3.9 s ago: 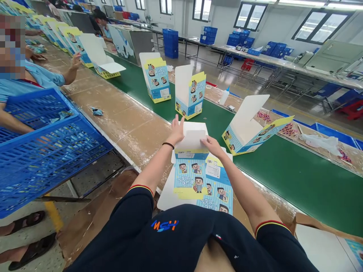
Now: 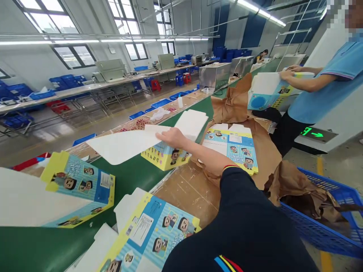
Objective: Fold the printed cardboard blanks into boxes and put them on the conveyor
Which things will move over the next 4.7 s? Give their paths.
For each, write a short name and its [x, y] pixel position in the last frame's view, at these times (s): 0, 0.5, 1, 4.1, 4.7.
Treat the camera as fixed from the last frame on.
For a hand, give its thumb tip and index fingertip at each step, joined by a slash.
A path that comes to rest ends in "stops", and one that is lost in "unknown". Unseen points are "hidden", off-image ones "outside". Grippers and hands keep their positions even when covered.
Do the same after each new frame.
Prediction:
blue and yellow printed cardboard box: [167, 145] [163, 132] outside stops
blue and yellow printed cardboard box: [149, 238] [149, 238] [156, 254] outside hidden
right hand: [161, 137]/[157, 138] [157, 147]/[157, 142] [156, 202]/[159, 197] outside outside

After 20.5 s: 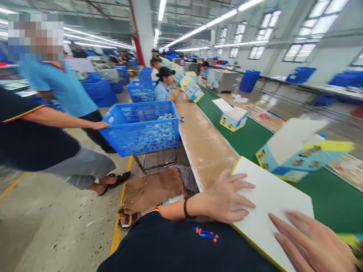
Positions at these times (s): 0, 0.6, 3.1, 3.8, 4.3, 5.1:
left hand: [245, 211]/[251, 210] [238, 195]/[234, 162] [258, 204]/[255, 199] outside/[276, 262] outside outside
right hand: [281, 235]/[269, 217] [300, 241]/[326, 214] unknown

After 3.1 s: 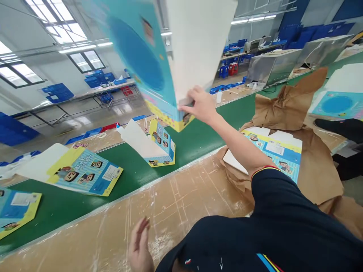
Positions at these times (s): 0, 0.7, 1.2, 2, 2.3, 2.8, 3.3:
blue and yellow printed cardboard box: [162, 64] [220, 109] [225, 113] stops
stack of flat printed cardboard blanks: hidden hidden [333, 124] [333, 124] [285, 142] [316, 146] hidden
left hand: [143, 226]/[144, 218] [192, 203]/[189, 199] [218, 170]/[215, 170] [220, 184]/[217, 187] [213, 189]/[211, 193] [209, 185]/[205, 188] [190, 180]/[188, 176]
right hand: [176, 108]/[184, 99] [211, 133]/[213, 127] [274, 160]/[275, 163] [268, 155]/[266, 160] [282, 148]/[276, 150] [309, 146]/[315, 146] unknown

